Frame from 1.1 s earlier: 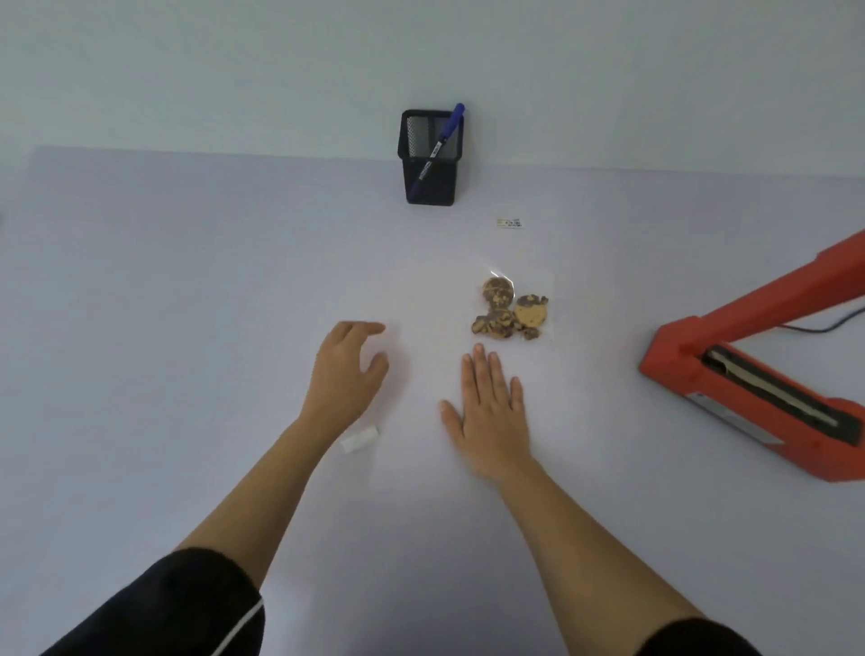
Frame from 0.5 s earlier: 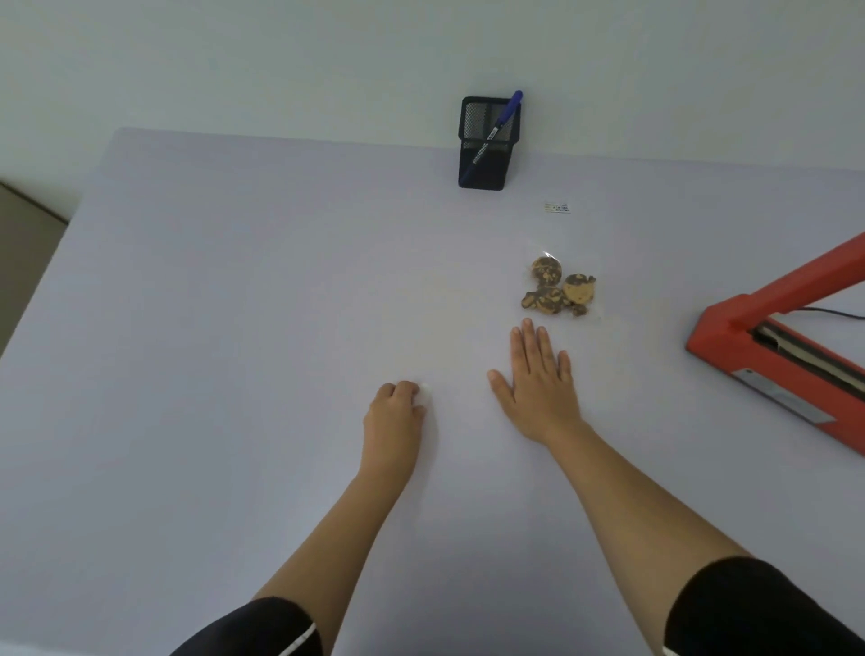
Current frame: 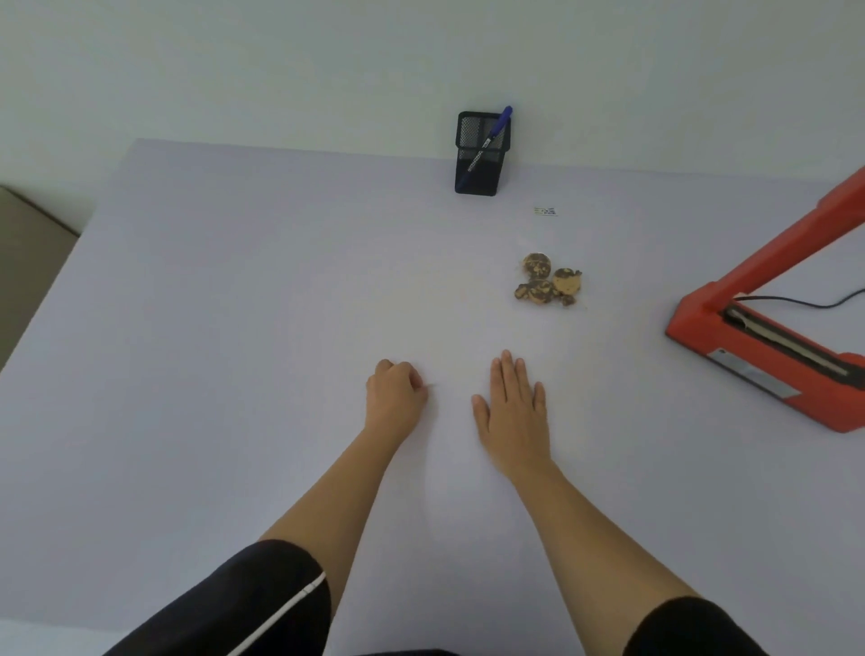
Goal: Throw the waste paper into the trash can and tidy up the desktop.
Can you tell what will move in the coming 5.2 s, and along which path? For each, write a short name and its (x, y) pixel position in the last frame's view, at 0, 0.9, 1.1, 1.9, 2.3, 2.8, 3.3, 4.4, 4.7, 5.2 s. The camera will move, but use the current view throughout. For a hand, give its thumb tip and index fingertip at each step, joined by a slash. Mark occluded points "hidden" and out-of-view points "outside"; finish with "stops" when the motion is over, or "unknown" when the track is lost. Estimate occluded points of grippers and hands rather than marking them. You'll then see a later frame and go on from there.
small white paper scrap: (428, 387) outside outside outside hidden hidden hidden hidden hidden hidden
red heat sealer: (781, 345) (781, 345) (781, 345) (781, 345) (781, 345) (781, 345) (781, 345) (781, 345) (815, 342) (780, 259)
left hand: (413, 390)/(417, 390) (160, 645)/(176, 652) outside outside (262, 646)/(265, 647) outside outside (720, 296)/(720, 258) (767, 290)/(807, 290) (774, 216)/(686, 233)
right hand: (478, 399)/(498, 374) (269, 654)/(270, 577) outside (269, 603)/(273, 570) (302, 585)/(299, 572) (198, 655)/(207, 613) outside (845, 401)/outside (820, 409)/(848, 397) (816, 302)/(860, 278)

